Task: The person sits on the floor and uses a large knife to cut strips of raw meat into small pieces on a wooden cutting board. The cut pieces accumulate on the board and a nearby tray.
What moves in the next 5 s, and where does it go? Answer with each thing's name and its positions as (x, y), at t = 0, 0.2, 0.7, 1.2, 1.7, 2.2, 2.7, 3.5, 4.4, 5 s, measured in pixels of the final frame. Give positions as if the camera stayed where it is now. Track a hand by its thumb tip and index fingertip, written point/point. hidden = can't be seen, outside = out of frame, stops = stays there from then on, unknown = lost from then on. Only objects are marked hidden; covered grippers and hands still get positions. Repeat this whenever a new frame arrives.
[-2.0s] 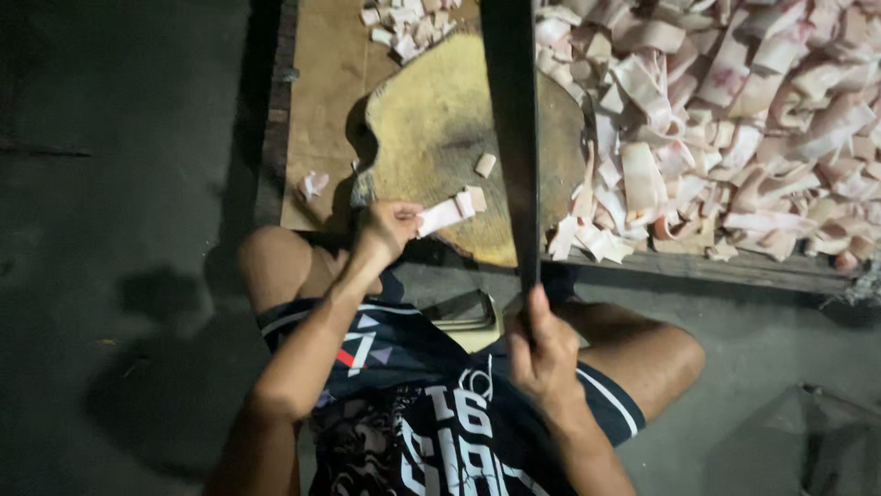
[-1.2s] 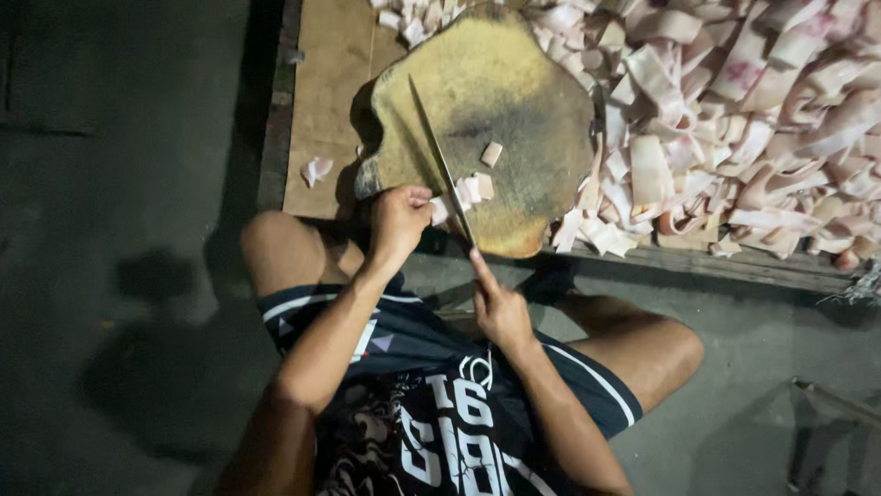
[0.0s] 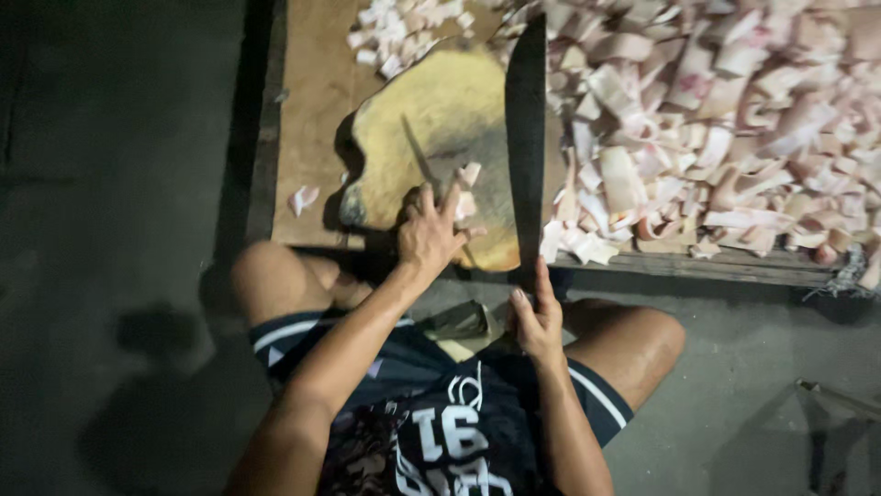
large machete-style knife: (527, 186) (578, 200) (640, 191) (627, 181) (534, 203) (500, 215) (513, 188) (489, 202) (510, 188) (487, 214)
short pale pink meat strip: (461, 205) (462, 172) hidden hidden hidden hidden hidden hidden hidden hidden
long pale pink meat strip: hidden hidden (529, 52) (574, 67) (454, 230) (438, 233) stops
left hand: (478, 230)/(456, 176) (478, 181)/(472, 171) (501, 47)/(496, 34) (573, 98)/(568, 87) (466, 235)/(467, 226) (405, 235)/(411, 232) (402, 241)/(409, 234) (404, 248)/(390, 249) (409, 253)/(406, 258) (406, 251)/(409, 252)
right hand: (515, 296)/(541, 258) (549, 300)/(580, 267) (590, 284)/(625, 258) (586, 285)/(618, 256) (532, 297)/(549, 262) (510, 307)/(520, 267) (528, 310)/(541, 266) (496, 303)/(504, 262) (518, 307)/(532, 262) (508, 310)/(513, 271)

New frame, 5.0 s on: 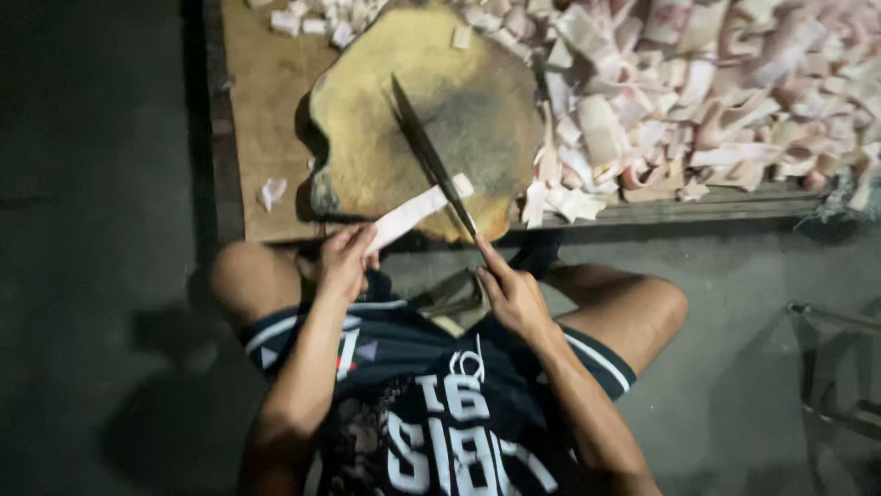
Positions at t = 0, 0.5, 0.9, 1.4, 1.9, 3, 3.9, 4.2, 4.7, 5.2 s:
large machete-style knife: (449, 190) (439, 176) (482, 150) (452, 177) (431, 192) (500, 134) (428, 170) (453, 156) (436, 188) (469, 158)
left hand: (376, 238)/(380, 238) (380, 238)/(383, 230) (389, 237)/(389, 228) (390, 232)/(391, 221) (392, 233)/(393, 220) (403, 219)/(400, 207) (410, 208)/(406, 201) (405, 205)/(408, 202) (413, 203)/(410, 199) (412, 206)/(406, 197)
right hand: (482, 285)/(483, 246) (474, 285)/(471, 244) (507, 284)/(515, 243) (481, 277)/(484, 236) (467, 290)/(461, 250) (517, 277)/(532, 233) (468, 280)/(463, 237) (483, 273)/(488, 233) (458, 275)/(463, 232) (499, 301)/(511, 260)

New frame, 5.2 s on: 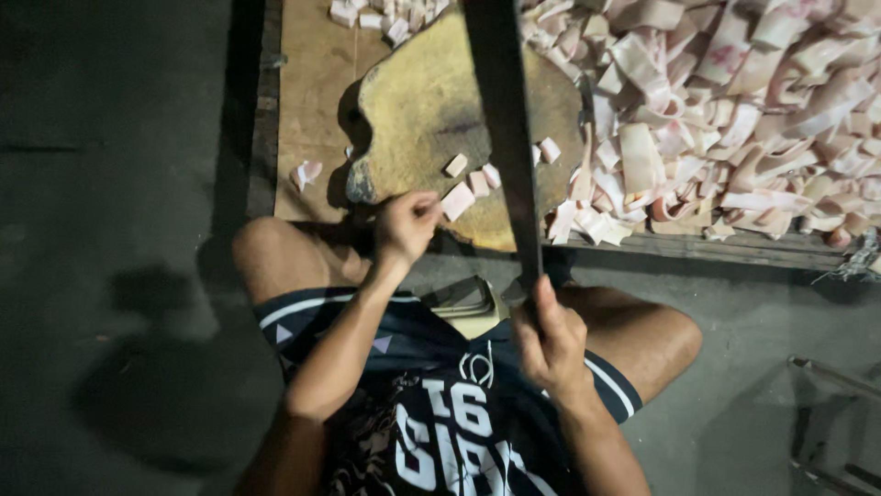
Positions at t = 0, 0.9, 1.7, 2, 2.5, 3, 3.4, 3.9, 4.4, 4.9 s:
large machete-style knife: (515, 165) (438, 180) (455, 188) (582, 162) (701, 174) (756, 173) (838, 229) (811, 216) (808, 237) (605, 190)
long pale pink meat strip: (457, 201) (457, 201) (457, 201) (481, 179) (527, 94) hidden hidden hidden hidden hidden
long cream-colored meat strip: hidden hidden hidden hidden hidden hidden hidden hidden (698, 91) (448, 144)
folded cream-colored meat strip: hidden hidden hidden hidden hidden hidden hidden hidden (648, 92) (400, 106)
left hand: (441, 205)/(435, 195) (393, 210)/(389, 204) (406, 213)/(401, 202) (492, 187)/(449, 143) (504, 94)/(499, 88) (490, 68)/(488, 57) (560, 230)/(586, 225) (642, 180)/(659, 158) (618, 107)/(626, 84) (400, 116)/(394, 95)
right hand: (522, 310)/(544, 271) (459, 282)/(466, 239) (479, 272)/(485, 236) (563, 270)/(589, 235) (658, 281)/(679, 244) (712, 287)/(730, 248) (752, 316)/(757, 259) (732, 318)/(738, 262) (726, 319)/(743, 274) (583, 284)/(585, 253)

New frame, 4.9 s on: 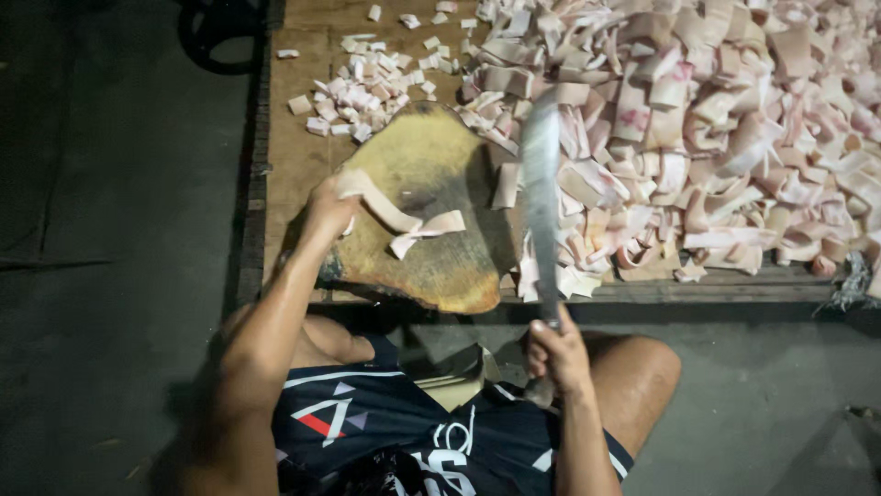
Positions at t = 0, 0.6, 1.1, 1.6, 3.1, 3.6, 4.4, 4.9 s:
large machete-style knife: (544, 234) (493, 260) (495, 266) (471, 237) (457, 244) (446, 242) (450, 230) (443, 250)
flat pale pink meat strip: (436, 226) (440, 219) (437, 211) (440, 254) (443, 261) (440, 257) (442, 253) (441, 261)
long cream-colored meat strip: (387, 211) (368, 194) stops
folded cream-colored meat strip: (352, 183) (348, 218) stops
left hand: (357, 191)/(351, 175) (420, 234)/(421, 218) (438, 214)/(439, 219) (415, 259)/(418, 257) (413, 269)/(416, 263) (423, 262)/(426, 257) (425, 258)/(424, 253) (425, 254)/(424, 255)
right hand: (535, 325)/(538, 295) (515, 315)/(511, 292) (517, 323)/(509, 303) (480, 344)/(492, 301) (472, 327)/(477, 289) (470, 339)/(472, 294) (469, 328)/(476, 287) (460, 331)/(466, 292)

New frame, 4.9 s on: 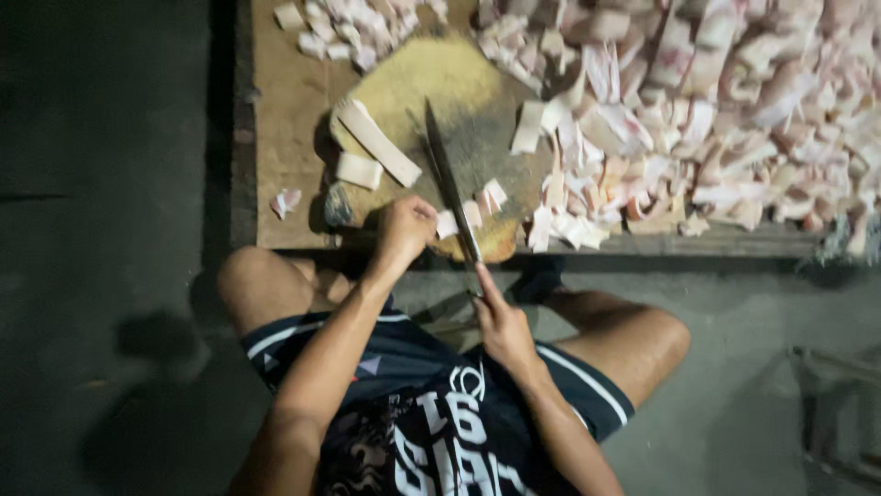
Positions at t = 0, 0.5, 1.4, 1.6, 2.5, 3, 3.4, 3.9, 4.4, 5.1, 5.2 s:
large machete-style knife: (458, 211) (460, 195) (579, 204) (580, 197) (491, 208) (502, 212) (484, 210) (486, 206) (484, 195) (470, 219) (485, 207)
flat pale pink meat strip: (449, 222) (447, 217) (405, 27) hidden hidden hidden hidden hidden hidden hidden hidden
pale meat strip: (529, 127) (529, 127) (529, 127) (529, 127) (455, 220) (451, 217) (452, 218) (453, 212) (455, 220) stops
left hand: (432, 214)/(431, 214) (383, 224)/(381, 218) (414, 46)/(414, 20) (457, 84)/(450, 59) (426, 234)/(432, 226) (420, 219)/(423, 212) (421, 233)/(423, 223) (419, 229)/(415, 222) (421, 234)/(421, 231) (429, 225)/(431, 224) (430, 226)/(431, 223)
right hand: (474, 295)/(481, 255) (477, 313)/(485, 273) (550, 306)/(561, 277) (551, 297)/(563, 267) (506, 308)/(517, 270) (518, 303)/(525, 262) (496, 308)/(504, 268) (506, 310)/(510, 268) (505, 321)/(513, 281) (490, 314)/(496, 270) (500, 311)/(508, 272)

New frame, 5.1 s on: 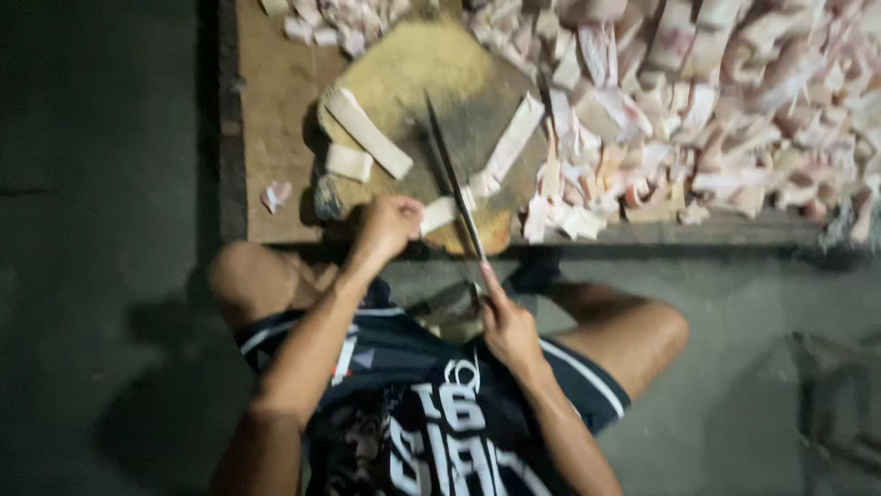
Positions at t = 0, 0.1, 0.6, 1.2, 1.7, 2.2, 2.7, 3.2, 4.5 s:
large machete-style knife: (461, 207) (476, 194) (461, 210) (443, 206) (597, 201) (586, 193) (550, 196) (478, 198) (495, 180)
pale meat strip: (440, 212) (439, 211) (437, 214) (432, 212) (469, 192) outside hidden hidden hidden
pink-speckled pale meat strip: (515, 138) (515, 138) (515, 138) (515, 138) (515, 138) (515, 138) (512, 148) (456, 208) (450, 210)
left hand: (421, 214)/(423, 213) (422, 214)/(423, 212) (425, 212)/(424, 210) (424, 206)/(419, 204) (492, 206)/(481, 176) (410, 23)/(414, 4) (495, 181)/(488, 169) (423, 216)/(424, 208) (420, 218)/(423, 216)
right hand: (483, 304)/(488, 259) (493, 300)/(500, 260) (476, 300)/(482, 259) (464, 308)/(472, 264) (558, 298)/(591, 268) (552, 290)/(569, 258) (533, 294)/(561, 256) (490, 293)/(500, 254) (509, 291)/(518, 250)

